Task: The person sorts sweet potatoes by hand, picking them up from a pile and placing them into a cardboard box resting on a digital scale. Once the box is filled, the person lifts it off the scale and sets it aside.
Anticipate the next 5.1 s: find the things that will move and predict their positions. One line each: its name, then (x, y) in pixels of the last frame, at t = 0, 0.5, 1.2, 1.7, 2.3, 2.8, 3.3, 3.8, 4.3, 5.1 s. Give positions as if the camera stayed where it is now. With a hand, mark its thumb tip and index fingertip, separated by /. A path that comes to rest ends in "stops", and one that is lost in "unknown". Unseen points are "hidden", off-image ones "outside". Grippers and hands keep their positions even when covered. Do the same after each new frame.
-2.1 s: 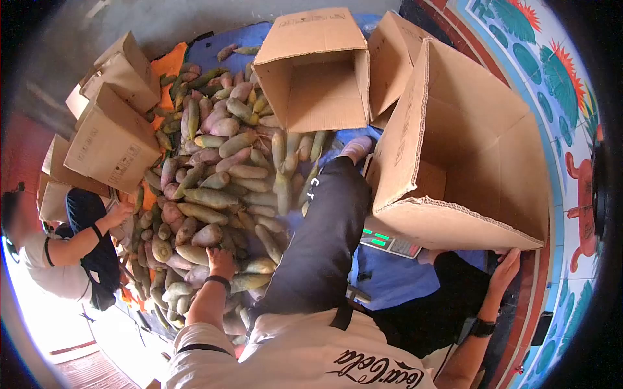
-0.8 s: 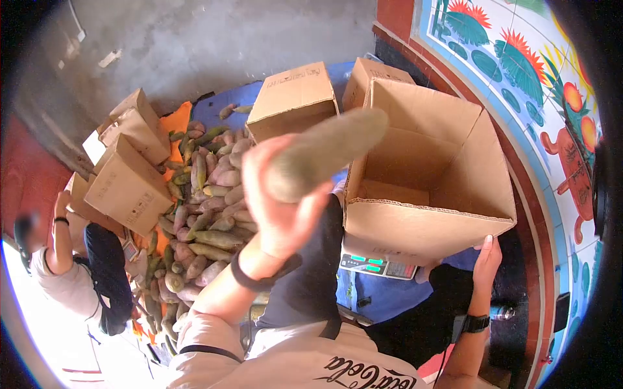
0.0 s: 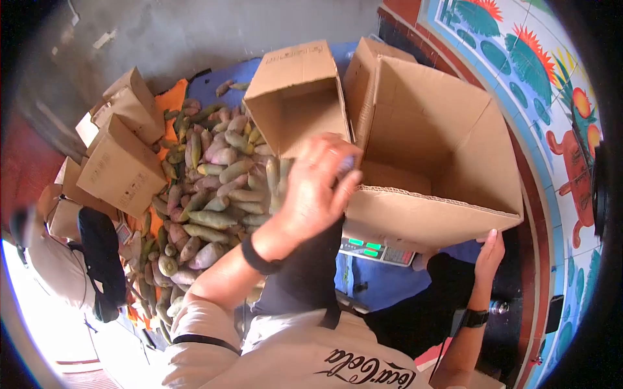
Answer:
plump pinkish sweet potato: (206, 256) (206, 256) (206, 256) (205, 255) (223, 244) (254, 162) (394, 143) (392, 168) hidden hidden
left hand: (355, 174)/(356, 152) (237, 236)/(236, 236) (218, 265)/(211, 251) (217, 257)/(217, 247) (232, 251)/(214, 235) (258, 180)/(229, 160) (395, 176)/(364, 110) (396, 169)/(394, 152) (384, 176)/(380, 143) (235, 247)/(230, 244)

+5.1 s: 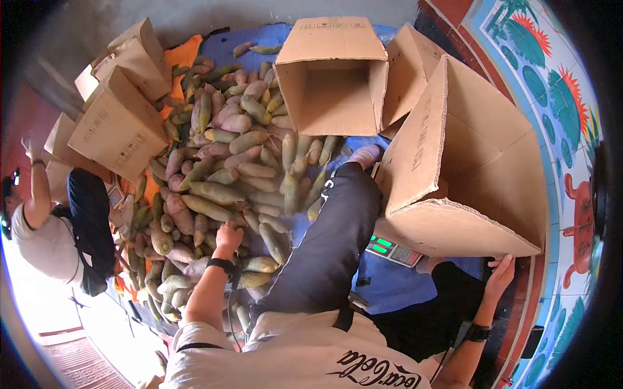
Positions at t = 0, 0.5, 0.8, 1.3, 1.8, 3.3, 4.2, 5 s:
dark purple sweet potato: hidden hidden hidden (289, 208) (288, 220) (421, 155) (412, 159) (412, 159)
left hand: (241, 228)/(235, 223) (292, 202)/(288, 191) (298, 185)/(296, 172) (282, 189)/(279, 182) (288, 220)/(281, 216) (457, 196)/(454, 190) (432, 222)/(420, 149) (416, 210)/(414, 174)
right hand: (510, 255)/(503, 249) (512, 256)/(503, 251) (510, 263)/(505, 257) (506, 274)/(508, 268) (510, 257)/(502, 252) (509, 257)/(505, 248) (506, 257)/(503, 251) (504, 253)/(501, 255)

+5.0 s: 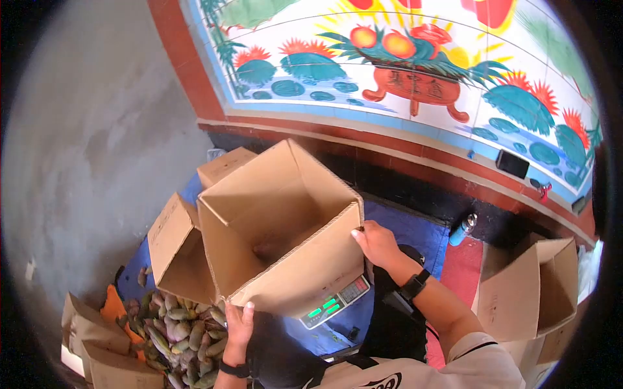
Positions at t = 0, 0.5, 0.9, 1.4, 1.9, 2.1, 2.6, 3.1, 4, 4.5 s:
thick green sweet potato: (212, 379) (212, 379) (212, 379) (212, 379) (212, 379) (212, 379) (212, 379) (212, 379) (214, 370) (186, 333)
left hand: (252, 302)/(238, 285) (252, 302)/(249, 291) (254, 309)/(243, 293) (231, 307)/(210, 287) (220, 360)/(219, 361) (236, 373)/(232, 375) (227, 369)/(212, 368) (214, 366)/(205, 359) (226, 374)/(217, 366) (183, 340)/(174, 338)
right hand: (355, 232)/(364, 229) (354, 235)/(364, 231) (358, 233)/(365, 230) (361, 228)/(360, 226) (368, 222)/(367, 224) (370, 219)/(367, 223) (378, 213)/(375, 219) (388, 214)/(386, 212) (373, 218)/(369, 217) (364, 223)/(361, 221)

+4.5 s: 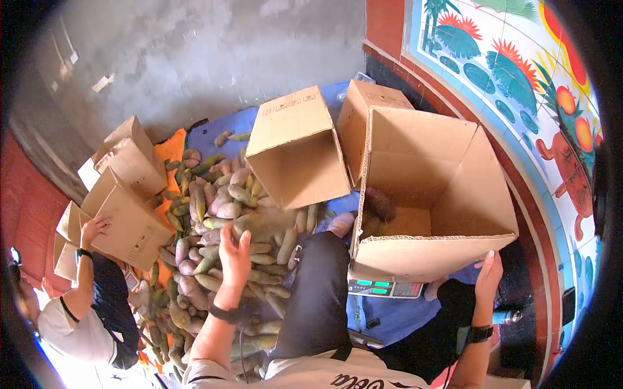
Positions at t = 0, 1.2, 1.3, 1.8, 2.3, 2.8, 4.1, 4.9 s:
large tan and pink sweet potato: hidden hidden hidden (180, 312) (180, 312) (176, 310) (210, 307) (327, 176)
left hand: (246, 233)/(234, 224) (385, 235)/(390, 224) (382, 238)/(386, 224) (273, 253)/(273, 248) (223, 310)/(214, 304) (184, 314)/(165, 309) (207, 306)/(197, 311) (330, 221)/(310, 175)

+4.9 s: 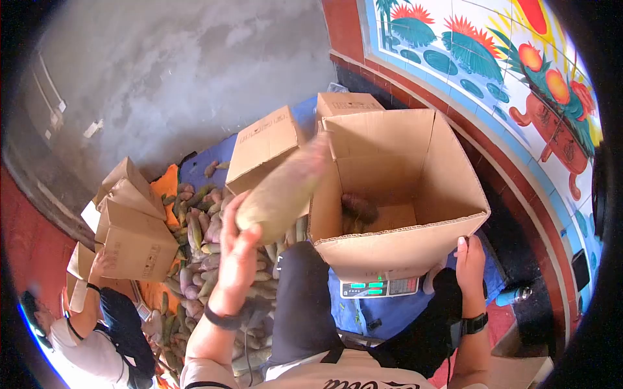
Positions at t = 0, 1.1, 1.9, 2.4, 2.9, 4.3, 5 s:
large tan and pink sweet potato: (282, 191) hidden (401, 221) stops
left hand: (257, 228)/(250, 193) (357, 216)/(351, 200) (256, 274)/(250, 267) (258, 321)/(251, 314) (252, 316)/(242, 308) (246, 305)/(249, 306) (227, 284)/(230, 285)
right hand: (463, 239)/(464, 240) (458, 238)/(464, 238) (464, 238)/(464, 239) (471, 233)/(467, 232) (476, 232)/(473, 229) (477, 234)/(477, 227) (469, 235)/(466, 231)

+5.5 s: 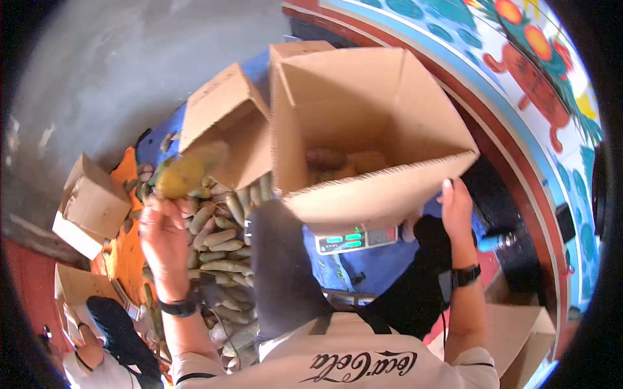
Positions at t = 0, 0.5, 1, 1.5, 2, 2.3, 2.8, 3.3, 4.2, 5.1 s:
yellow-green sweet potato: (190, 170) (216, 117) (324, 152) (329, 163) (376, 165) stops
olive-brown sweet potato: hidden hidden hidden hidden hidden hidden (240, 293) (248, 291) (255, 266) (229, 287)
left hand: (151, 202)/(163, 210) (166, 158)/(185, 171) (314, 140)/(322, 168) (334, 158)/(330, 170) (215, 187)/(230, 194) (214, 218)/(221, 226) (245, 286)/(243, 284) (253, 289)/(251, 288) (246, 285)/(237, 276) (249, 289)/(250, 285)
right hand: (446, 182)/(445, 183) (447, 181)/(446, 183) (446, 182)/(447, 183) (447, 179)/(446, 183) (446, 181)/(447, 182) (449, 181)/(447, 181) (459, 179)/(453, 180) (461, 178)/(455, 180) (465, 178)/(459, 180) (458, 177)/(450, 182)

